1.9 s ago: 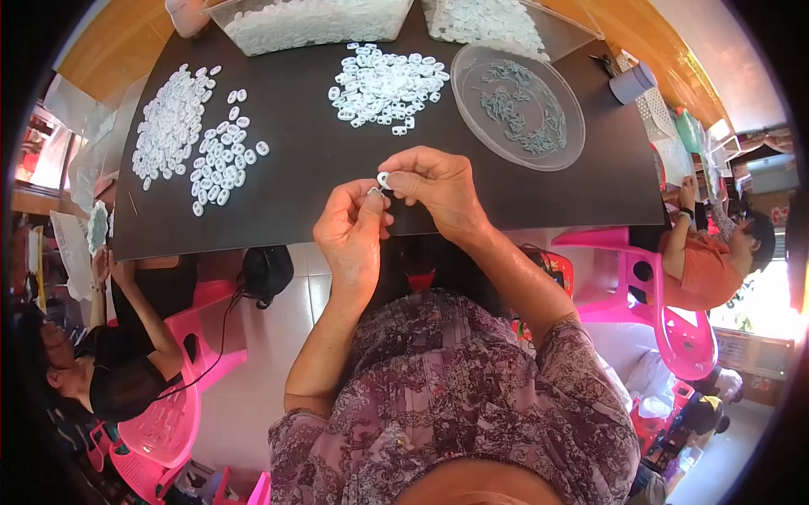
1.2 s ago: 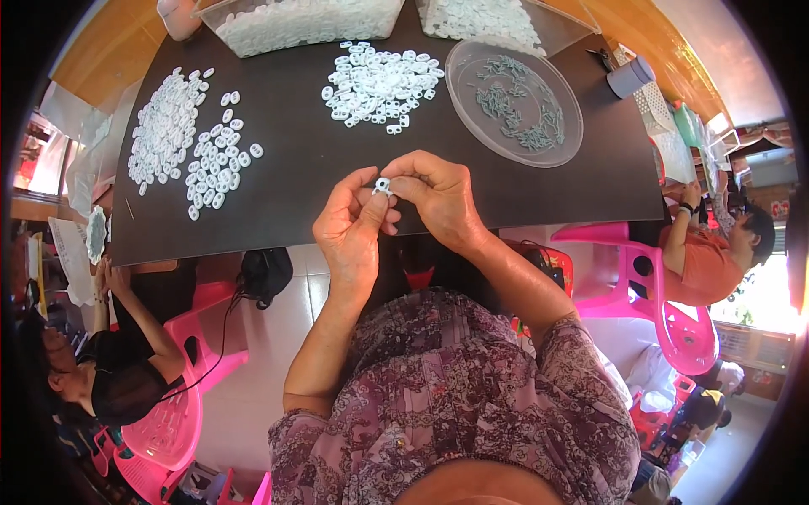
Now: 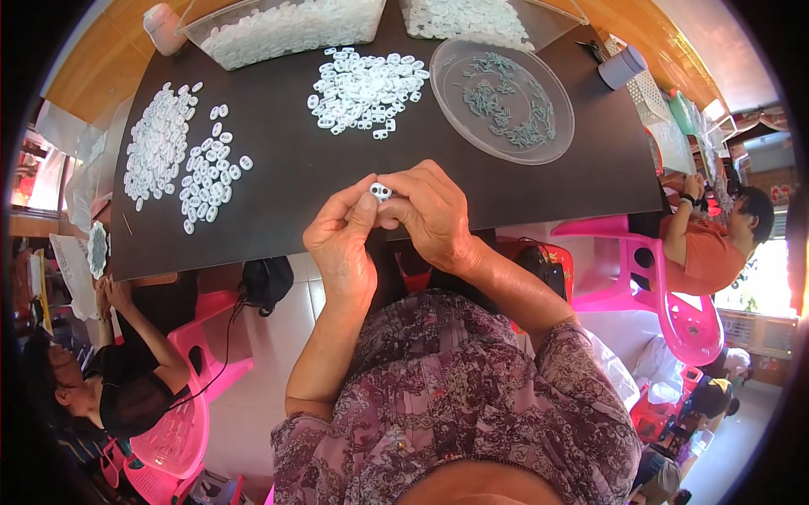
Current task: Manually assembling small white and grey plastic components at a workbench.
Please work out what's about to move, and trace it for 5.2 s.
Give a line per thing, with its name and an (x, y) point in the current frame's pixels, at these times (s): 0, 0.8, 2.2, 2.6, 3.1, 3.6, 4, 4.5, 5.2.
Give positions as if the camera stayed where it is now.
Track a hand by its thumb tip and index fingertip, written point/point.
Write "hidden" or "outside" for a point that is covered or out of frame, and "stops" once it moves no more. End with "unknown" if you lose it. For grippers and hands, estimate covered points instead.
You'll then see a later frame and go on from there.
white oval two-hole plastic shell: (380, 192) (364, 207) outside hidden hidden hidden hidden hidden hidden
small white plastic insert: hidden hidden hidden hidden (371, 172) (374, 176) (382, 195) (380, 203) (372, 204)
left hand: (369, 196)/(371, 179) (352, 217)/(357, 199) (373, 146)/(380, 140) (376, 149)/(378, 147) (370, 176)/(365, 178) (373, 178)/(375, 168) (381, 195)/(387, 194) (379, 201)/(386, 201) (371, 205)/(378, 201)
right hand: (391, 199)/(386, 176) (370, 211)/(366, 191) outside outside (457, 84)/(459, 84) (460, 118)/(462, 113) (406, 198)/(404, 192) (399, 208)/(399, 198) (386, 211)/(386, 197)

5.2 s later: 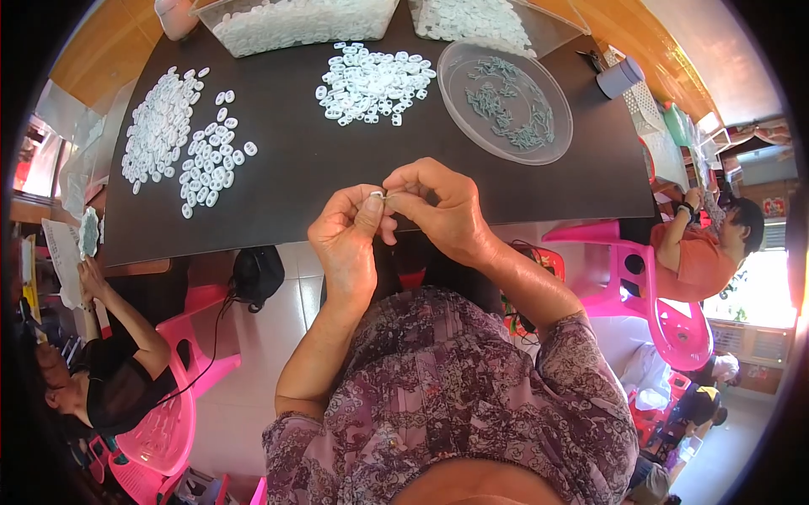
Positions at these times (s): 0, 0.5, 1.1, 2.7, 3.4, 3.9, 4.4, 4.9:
small white plastic insert: (377, 194) (380, 199) (368, 190) (339, 177) (337, 177) (337, 178) (350, 182) (365, 188)
small grey plastic pin: (386, 197) (381, 195) (376, 193) (349, 177) (346, 177) (346, 178) (357, 185) (372, 190)
white oval two-hole plastic shell: hidden hidden hidden hidden hidden (373, 159) (367, 179) (377, 181)
left hand: (376, 195)/(383, 192) (378, 203)/(384, 199) (366, 191)/(372, 187) (336, 179)/(340, 172) (335, 179)/(337, 172) (336, 181)/(336, 165) (350, 183)/(353, 171) (364, 189)/(370, 181)
right hand: (391, 202)/(391, 188) (393, 203)/(391, 190) (388, 195)/(385, 190) (381, 106)/(370, 107) (382, 109)/(372, 105) (379, 160)/(376, 151) (377, 171)/(372, 177) (387, 168)/(377, 172)

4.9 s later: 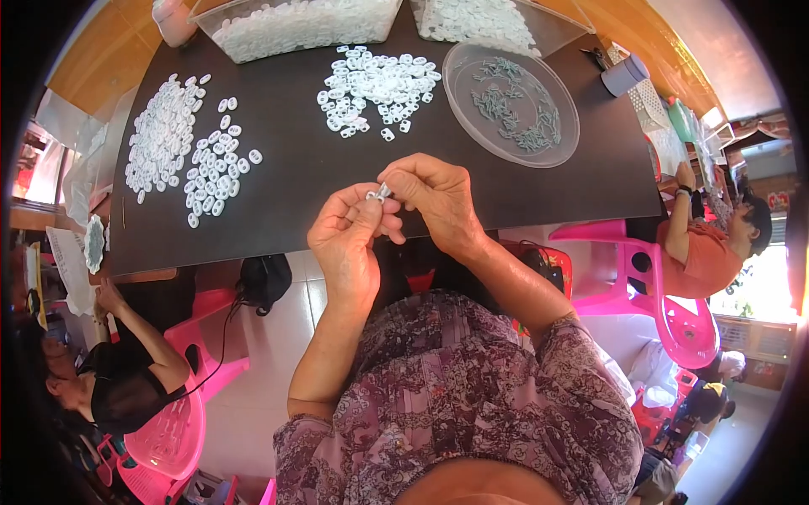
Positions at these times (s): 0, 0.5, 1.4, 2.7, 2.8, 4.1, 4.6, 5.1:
white oval two-hole plastic shell: (384, 189) (382, 191) (382, 194) (378, 196) (378, 196) (381, 207) (375, 209) (383, 216)
left hand: (371, 197)/(377, 189) (369, 200)/(374, 192) (370, 210)/(371, 197) (377, 205)/(373, 185) (376, 204)/(373, 185) (375, 212)/(372, 192) (362, 214)/(364, 200) (365, 222)/(370, 208)
right hand: (393, 176)/(384, 180) (393, 187)/(381, 181) (390, 191)/(381, 181) (390, 196)/(381, 191) (390, 196)/(382, 191) (391, 223)/(388, 197) (382, 223)/(381, 196) (381, 226)/(390, 203)

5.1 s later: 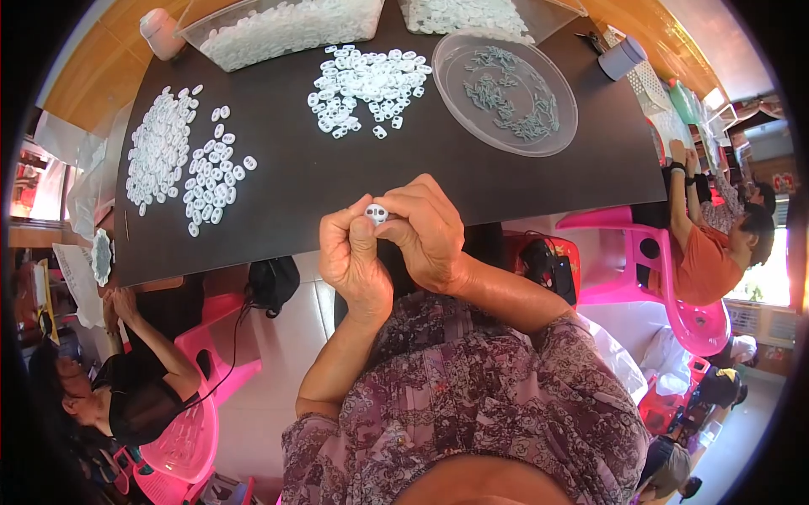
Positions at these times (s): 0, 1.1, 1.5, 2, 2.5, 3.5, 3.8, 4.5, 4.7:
white oval two-hole plastic shell: (377, 213) outside hidden hidden hidden hidden hidden hidden hidden
left hand: (359, 221)/(364, 206) (350, 162)/(350, 150) (369, 143)/(380, 132) (374, 145)/(380, 136) (369, 170)/(368, 165) (367, 182)/(364, 176) stops
right hand: (376, 223)/(382, 200) outside (490, 57)/(487, 49) (472, 99)/(470, 96) (469, 111)/(471, 107) (482, 96)/(474, 72) (484, 93)/(480, 80) (478, 104)/(480, 103) (480, 105)/(482, 107)

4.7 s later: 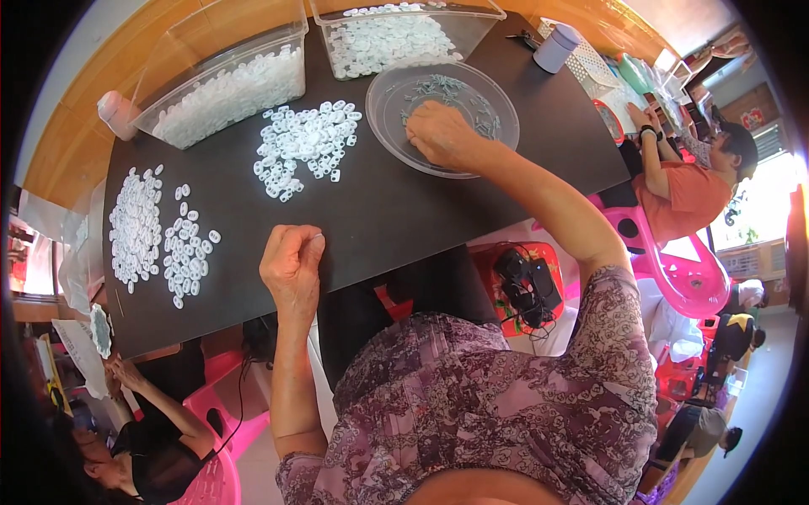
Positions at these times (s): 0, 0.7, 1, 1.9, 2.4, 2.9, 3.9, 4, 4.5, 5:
small grey plastic pin: hidden hidden hidden hidden hidden (330, 212) hidden hidden (343, 217) (341, 231)
left hand: (321, 235)/(314, 234) (320, 237)/(315, 235) (322, 235)/(315, 235) (352, 205)/(351, 208) (333, 210)/(335, 217) (317, 209)/(322, 216) (303, 183)/(302, 175) (299, 181)/(296, 173) (330, 218)/(333, 221) (332, 232)/(338, 232)
right hand: (416, 137)/(419, 138) (422, 138)/(418, 135) (410, 140)/(417, 139) (365, 207)/(368, 207) (346, 210)/(349, 206) (340, 207)/(340, 200) (433, 145)/(433, 140) (433, 144)/(433, 138) (354, 217)/(357, 212) (350, 231)/(348, 224)

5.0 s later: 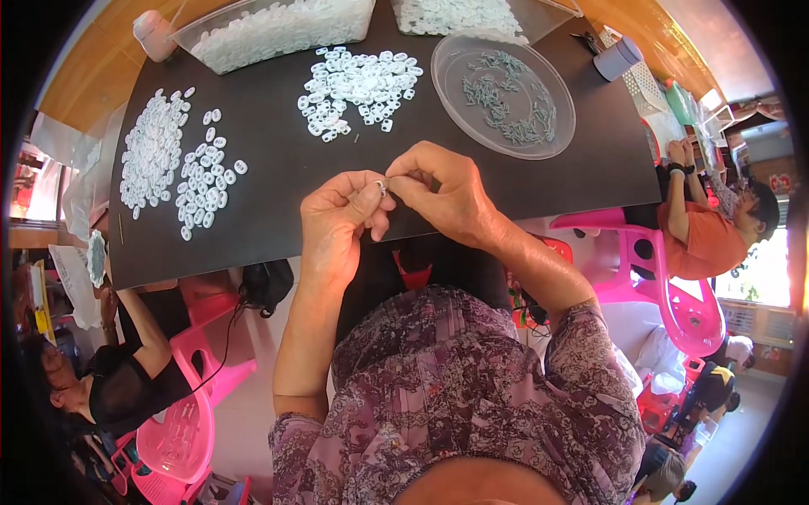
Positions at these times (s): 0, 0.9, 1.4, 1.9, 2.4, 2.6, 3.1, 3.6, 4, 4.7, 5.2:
small white plastic insert: (379, 186) (374, 193) (370, 202) (363, 195) (363, 195) (361, 190) (341, 190) (341, 190) (336, 189) (355, 198) (351, 202)
small grey plastic pin: (387, 183) (382, 197) (376, 198) (371, 199) (371, 192) (371, 189) (350, 189) (351, 189) (345, 187) (364, 195) (359, 199)
white oval two-hole plastic shell: hidden hidden hidden hidden hidden hidden hidden hidden (364, 142) (373, 186) (366, 191)
left hand: (377, 182)/(382, 184) (376, 193)/(381, 192) (370, 201)/(377, 197) (363, 197)/(368, 190) (365, 197)/(370, 191) (360, 191)/(365, 182) (338, 194)/(343, 181) (340, 194)/(343, 181) (335, 192)/(338, 178) (358, 203)/(357, 185) (356, 203)/(358, 191)
right hand: (396, 185)/(395, 177) (393, 197)/(395, 200) (385, 202)/(382, 204) (382, 195)/(381, 200) (379, 195)/(379, 199) (386, 180)/(383, 183) (350, 110)/(351, 106) (336, 105)/(343, 107) (366, 131)/(364, 141) (379, 181)/(372, 181) (373, 188)/(362, 186)

